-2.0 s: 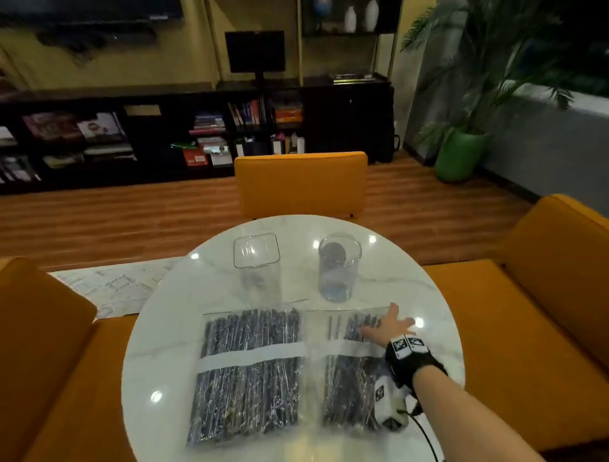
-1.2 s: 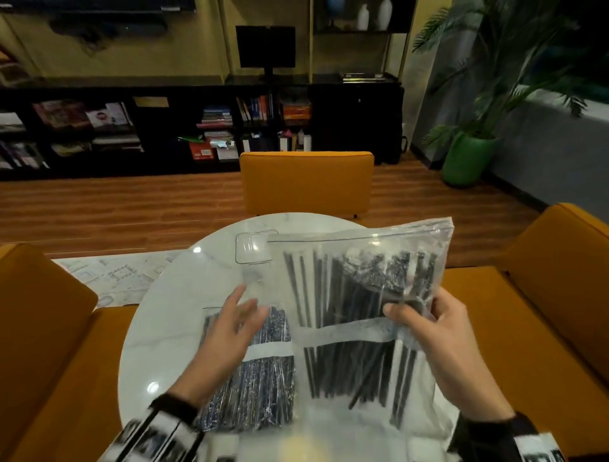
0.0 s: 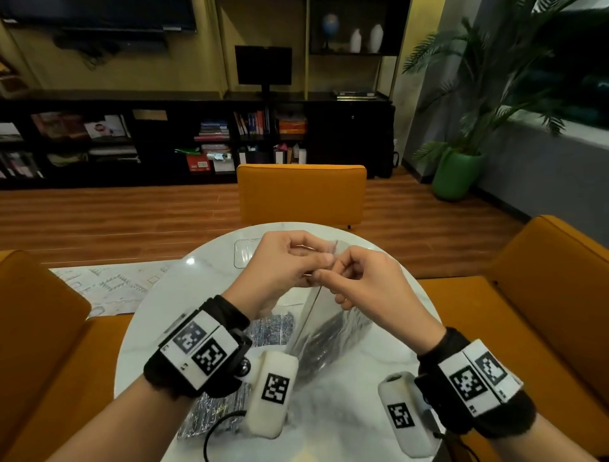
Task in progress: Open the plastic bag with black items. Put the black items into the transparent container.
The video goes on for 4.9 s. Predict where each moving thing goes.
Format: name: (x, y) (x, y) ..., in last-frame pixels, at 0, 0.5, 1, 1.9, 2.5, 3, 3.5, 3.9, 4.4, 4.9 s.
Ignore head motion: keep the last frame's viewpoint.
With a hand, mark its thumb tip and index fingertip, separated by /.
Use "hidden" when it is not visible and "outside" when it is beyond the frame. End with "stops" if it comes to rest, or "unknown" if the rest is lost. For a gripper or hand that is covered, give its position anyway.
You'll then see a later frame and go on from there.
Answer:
clear zip bag for black straws: (325, 329) (319, 367) (315, 357) (324, 328) (385, 355) (393, 329) (386, 331) (382, 319) stops
bunch of black wrapped straws: (324, 341) (323, 381) (314, 362) (318, 338) (375, 369) (392, 331) (366, 311) (369, 316) (368, 320) (364, 308)
left hand: (331, 259)/(334, 253) (329, 259)/(323, 266) (329, 268)/(324, 265) (287, 299)/(297, 251) (351, 331)/(370, 300) (363, 341)/(349, 271) (375, 330)/(359, 313) (357, 331)/(343, 310) (365, 343)/(340, 302) (372, 339)/(357, 310)
right hand: (314, 272)/(334, 279) (333, 267)/(347, 283) (339, 279)/(330, 275) (389, 337)/(378, 328) (420, 323)/(402, 309) (420, 300)/(418, 320) (410, 272)/(407, 284) (424, 296)/(417, 296) (421, 313)/(400, 298) (406, 295)/(402, 276)

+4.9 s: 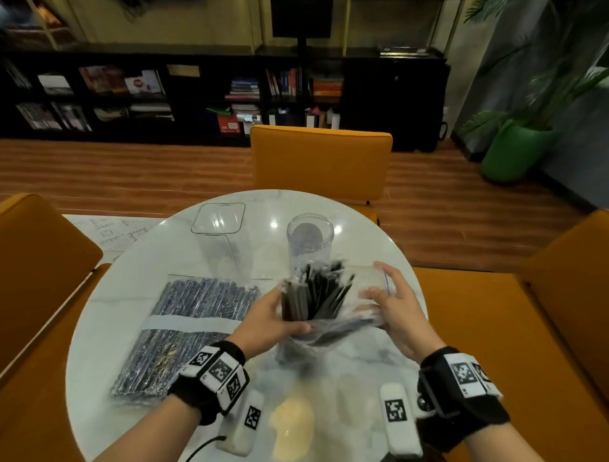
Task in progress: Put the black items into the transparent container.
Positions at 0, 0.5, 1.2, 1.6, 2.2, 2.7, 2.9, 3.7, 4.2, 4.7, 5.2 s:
clear zip bag for black straws: (328, 314) (326, 303) (325, 322) (320, 321) (312, 330) (300, 318) (293, 286) (252, 266) (259, 262) (277, 300) (270, 303)
bunch of black wrapped straws: (314, 295) (320, 289) (303, 310) (303, 293) (298, 297) (333, 272) (325, 212) (300, 145) (284, 207) stops
bunch of black wrapped straws: hidden hidden hidden hidden hidden hidden hidden (267, 247) (275, 243) (293, 276) (287, 280)
left hand: (313, 332)/(306, 296) (311, 332)/(287, 270) (324, 350)/(322, 318) (309, 307)/(298, 292) (293, 331)/(288, 303) (291, 336)/(270, 277) (271, 299)/(257, 249) (219, 293)/(224, 240) (227, 288)/(229, 236) (254, 314)/(259, 262) (239, 314)/(248, 263)
right hand: (366, 287)/(370, 263) (368, 298)/(363, 272) (356, 296)/(348, 299) (355, 292)/(365, 258) (294, 312)/(299, 291) (322, 264)/(320, 265) (322, 205)/(322, 208) (316, 139)/(320, 138) (347, 145)/(367, 131) (265, 293)/(299, 242) (309, 269)/(321, 241)

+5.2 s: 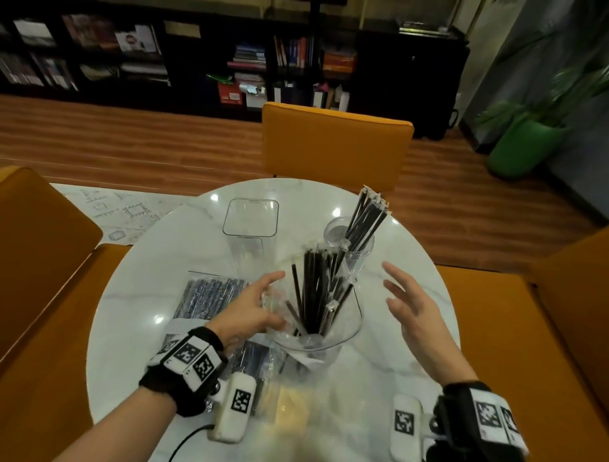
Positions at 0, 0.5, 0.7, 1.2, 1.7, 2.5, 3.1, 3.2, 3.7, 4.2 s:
clear zip bag for black straws: (316, 319) (319, 312) (322, 315) (311, 316) (303, 315) (315, 321) (328, 308) (323, 312) (310, 322) (308, 324)
bunch of black wrapped straws: (331, 293) (357, 294) (374, 286) (438, 110) (359, 225) hidden hidden hidden hidden hidden
bunch of black wrapped straws: hidden (321, 286) (320, 296) (312, 294) (306, 293) (325, 302) (358, 299) (381, 260) (361, 205) (348, 212)
left hand: (284, 330)/(289, 272) (298, 328)/(305, 269) (296, 332)/(304, 278) (279, 335)/(292, 279) (273, 335)/(285, 281) (307, 324)/(304, 295) (294, 284)/(301, 295) (286, 289)/(294, 300) (271, 302)/(284, 310) (267, 302)/(276, 313)
right hand: (387, 303)/(381, 261) (350, 276)/(352, 271) (374, 257)/(357, 267) (442, 75)/(446, 77) (362, 174)/(379, 160) (313, 284)/(334, 263) (360, 266)/(355, 277) (380, 214)/(374, 222) (350, 175)/(356, 177) (337, 183)/(341, 177)

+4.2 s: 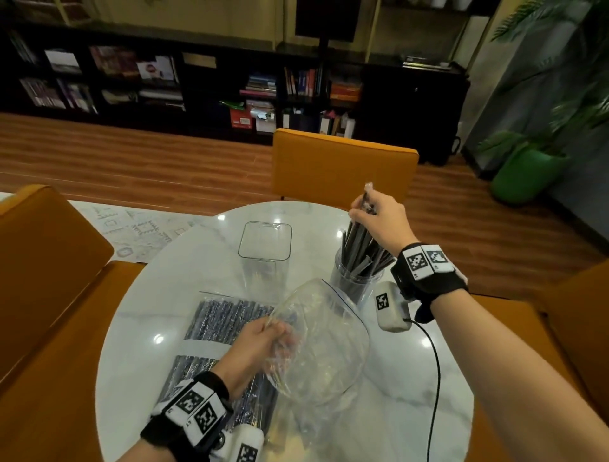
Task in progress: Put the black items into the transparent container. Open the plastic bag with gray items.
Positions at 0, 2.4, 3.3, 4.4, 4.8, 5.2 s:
clear zip bag for black straws: (319, 348) (339, 378) (339, 378) (339, 378) (359, 377) (390, 376)
clear zip bag of gray straws: (217, 357) (217, 357) (217, 357) (217, 357) (217, 357) (227, 376)

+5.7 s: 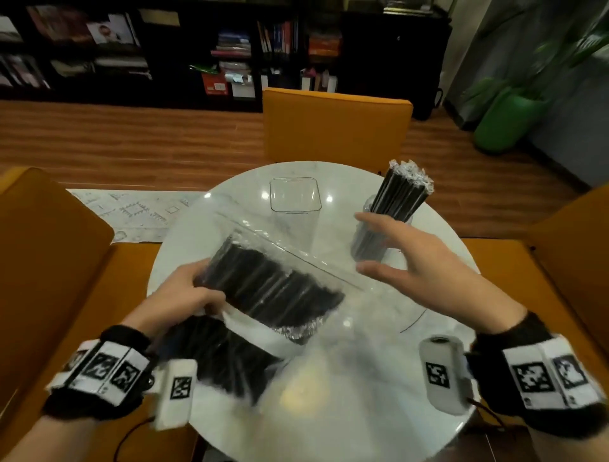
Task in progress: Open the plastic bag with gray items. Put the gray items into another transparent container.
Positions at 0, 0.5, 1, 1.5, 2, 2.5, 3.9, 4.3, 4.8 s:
clear zip bag of gray straws: (257, 314) (268, 312) (259, 342) (274, 338) (278, 336) (286, 324) (278, 300) (274, 296) (280, 275)
left hand: (221, 304)/(234, 285) (260, 225)/(267, 235) (257, 234)/(266, 234) (287, 235)/(282, 230) (277, 213)/(279, 222) (270, 204)/(269, 204) (245, 266)/(223, 231) (251, 279)/(248, 230) (234, 312)/(269, 256)
right hand: (354, 269)/(351, 213) (269, 249)/(272, 256) (265, 250)/(265, 255) (277, 215)/(288, 232) (285, 232)/(292, 231) (306, 212)/(307, 216) (317, 278)/(323, 258) (296, 302)/(297, 263) (292, 283)/(309, 247)

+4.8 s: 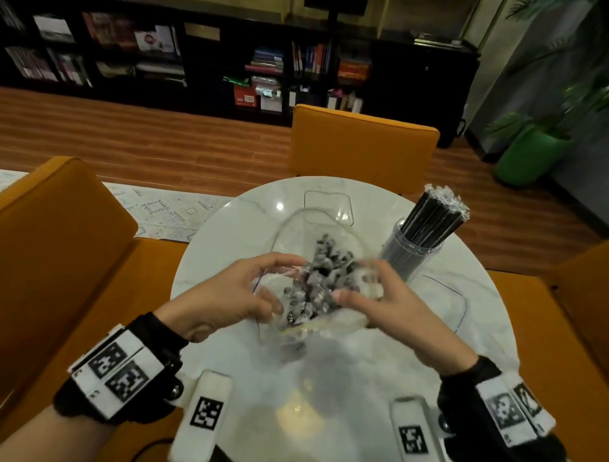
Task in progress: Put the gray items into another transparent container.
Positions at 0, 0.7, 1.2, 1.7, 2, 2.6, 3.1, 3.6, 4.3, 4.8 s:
clear zip bag of gray straws: (316, 286) (303, 298) (305, 308) (329, 324) (329, 313) (319, 295) (325, 293) (322, 299) (305, 272) (298, 276)
left hand: (271, 318)/(310, 266) (265, 302)/(278, 232) (291, 256)/(274, 276) (312, 265)/(307, 276) (311, 260)/(298, 256) (302, 322)/(291, 278) (324, 328)/(308, 251) (313, 329)/(303, 252) (305, 299)/(287, 265) (297, 298)/(283, 256)
right hand: (333, 295)/(348, 261) (349, 309)/(348, 289) (343, 279)/(333, 263) (356, 284)/(337, 278) (360, 265)/(352, 282) (336, 297)/(333, 288) (354, 290)/(337, 291) (365, 311)/(353, 302) (320, 294)/(342, 239) (318, 263)/(325, 254)

